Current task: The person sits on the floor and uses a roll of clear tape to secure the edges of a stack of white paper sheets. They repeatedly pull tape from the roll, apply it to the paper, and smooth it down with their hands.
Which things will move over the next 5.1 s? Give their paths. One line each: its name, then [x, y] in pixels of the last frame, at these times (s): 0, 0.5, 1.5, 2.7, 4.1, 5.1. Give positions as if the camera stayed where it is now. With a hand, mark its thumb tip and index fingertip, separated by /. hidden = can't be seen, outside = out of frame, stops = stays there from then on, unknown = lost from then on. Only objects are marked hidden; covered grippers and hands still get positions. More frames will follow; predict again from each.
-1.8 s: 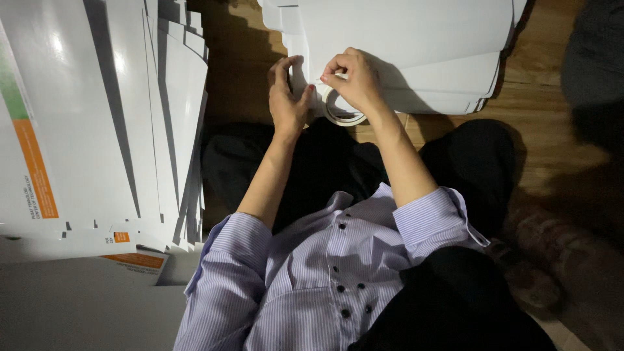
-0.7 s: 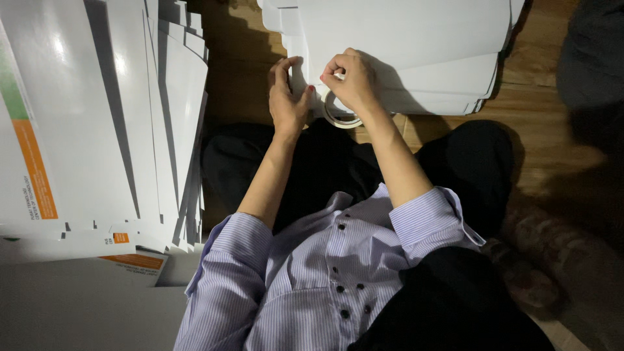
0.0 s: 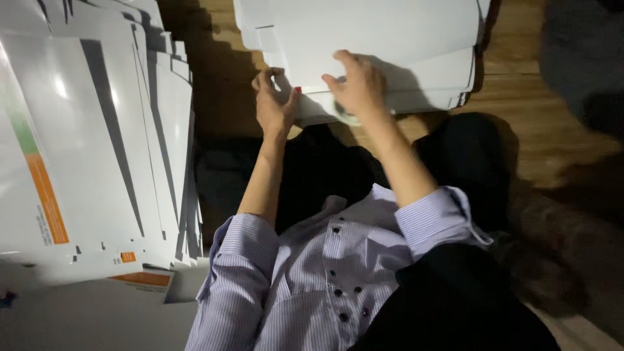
roll of tape: [351, 108] [409, 90] [401, 95] [371, 97] [467, 87] [450, 94]
left hand: [296, 90]/[281, 74] [300, 92]/[284, 75] [300, 90]/[283, 75] [327, 110]/[310, 66] [357, 115]/[346, 72] [356, 114]/[347, 72]
right hand: [322, 79]/[331, 59] [388, 70]/[387, 72] [385, 68]/[385, 71] [353, 64]/[353, 68] [450, 62]/[450, 63] [446, 65]/[441, 67]

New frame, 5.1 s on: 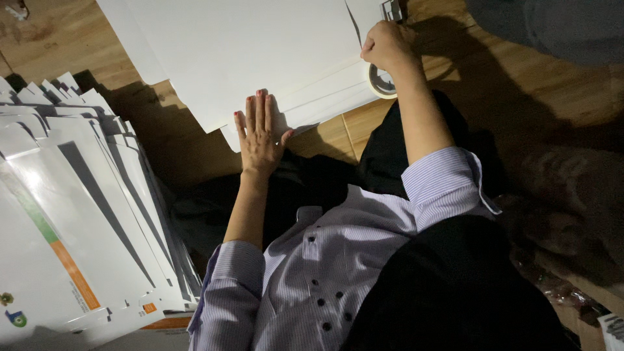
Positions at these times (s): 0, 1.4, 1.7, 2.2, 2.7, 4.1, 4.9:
roll of tape: [384, 79] [394, 70] [391, 79] [389, 80] [391, 76] hidden [297, 150]
white die-cut sheet with printed side: [242, 39] [242, 39] [242, 39] [242, 39] [242, 39] [206, 54] outside
left hand: [293, 129]/[267, 97] [291, 118]/[249, 96] [361, 92]/[360, 55] [354, 88]/[359, 53] [355, 82]/[368, 49] [179, 172]/[208, 153] [34, 316]/[48, 313]
right hand: [369, 54]/[365, 57] [374, 44]/[369, 44] [373, 45]/[370, 51] [373, 50]/[373, 34] [378, 51]/[374, 53] [253, 157]/[247, 148] [277, 123]/[279, 125]

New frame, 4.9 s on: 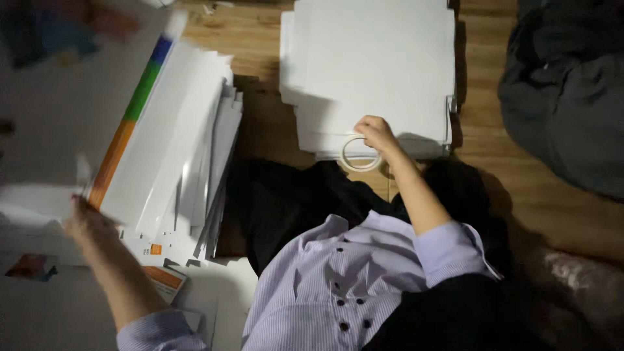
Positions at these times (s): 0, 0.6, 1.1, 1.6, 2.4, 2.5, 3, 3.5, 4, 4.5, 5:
roll of tape: [361, 154] [328, 149] [326, 149] [324, 147] [328, 149] [345, 141] [412, 133] [409, 148] stops
white die-cut sheet with printed side: [73, 98] [135, 163] stops
left hand: [83, 195]/[88, 203] [261, 148]/[262, 134] [297, 147]/[303, 136] [295, 143]/[303, 134] [310, 123]/[304, 124] [309, 123]/[304, 123] [312, 122]/[306, 124] [313, 123]/[305, 125] [313, 123]/[305, 125] [313, 123]/[306, 124] [318, 114]/[311, 118]
right hand: [356, 128]/[357, 130] [315, 127]/[317, 125] [314, 127]/[317, 125] [314, 125]/[316, 125] [318, 122]/[320, 118] [331, 119]/[334, 111] [398, 123]/[396, 124] stops

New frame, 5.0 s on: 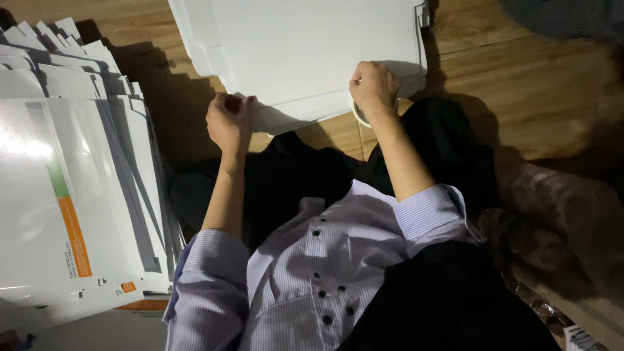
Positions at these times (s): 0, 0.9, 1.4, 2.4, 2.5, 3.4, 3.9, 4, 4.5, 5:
roll of tape: [367, 109] [349, 115] [351, 110] [425, 89] stops
left hand: [247, 98]/[240, 104] [291, 117]/[251, 88] [350, 122]/[335, 74] [359, 116]/[346, 69] [359, 116]/[346, 69] [359, 118]/[347, 71] [359, 118]/[347, 70] [359, 118]/[347, 70] [359, 118]/[347, 70] [337, 115]/[317, 73]
right hand: [358, 81]/[355, 83] [335, 85]/[336, 86] [338, 85]/[340, 71] [405, 68]/[407, 68] stops

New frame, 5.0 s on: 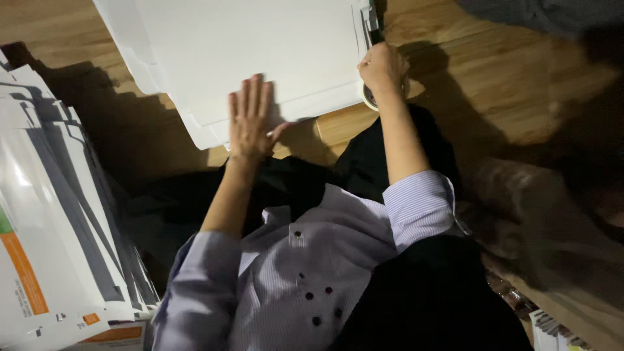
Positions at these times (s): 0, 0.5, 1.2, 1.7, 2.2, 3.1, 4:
roll of tape: [380, 93] [380, 88] [411, 81] [353, 126] [349, 123] [224, 174] [225, 180]
white die-cut sheet with printed side: [239, 54] [239, 54] [239, 54] [237, 32] [230, 23] outside outside
left hand: [292, 122]/[267, 81] [346, 103]/[354, 60] [350, 112]/[359, 63] [193, 108]/[171, 96] [184, 104]/[168, 103] [26, 235]/[34, 199] [28, 330]/outside
right hand: [363, 67]/[360, 69] [366, 60]/[371, 66] [372, 52]/[378, 44] [309, 92]/[339, 66] [310, 96]/[337, 69] [155, 97]/[186, 121] [198, 148]/[205, 158]

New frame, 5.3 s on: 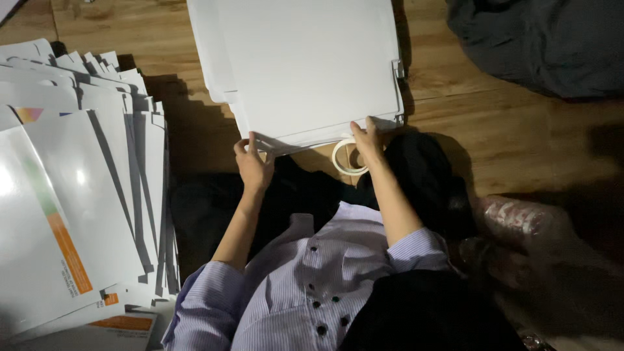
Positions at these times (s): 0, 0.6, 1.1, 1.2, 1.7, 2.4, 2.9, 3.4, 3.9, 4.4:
roll of tape: [351, 157] [321, 149] [317, 148] [316, 147] [311, 143] [277, 147] [272, 149] [272, 149] [269, 149] [282, 152]
white die-cut sheet: [302, 63] [298, 68] [290, 64] [286, 65] [275, 72] stops
left hand: [270, 154]/[250, 132] [273, 165]/[257, 136] [268, 133]/[261, 111] [265, 130]/[260, 108] [271, 132]/[266, 109] [246, 147]/[247, 130] [242, 145]/[246, 131] [242, 142]/[246, 130] [249, 127]/[246, 132] [250, 127]/[247, 131]
right hand: [351, 122]/[366, 118] [311, 135]/[313, 132] [306, 129]/[303, 127] [307, 128]/[306, 125] [304, 129]/[302, 128] [260, 127]/[262, 125] [256, 127]/[258, 125] [256, 128]/[258, 128] [255, 129]/[256, 128] [259, 128]/[260, 119]

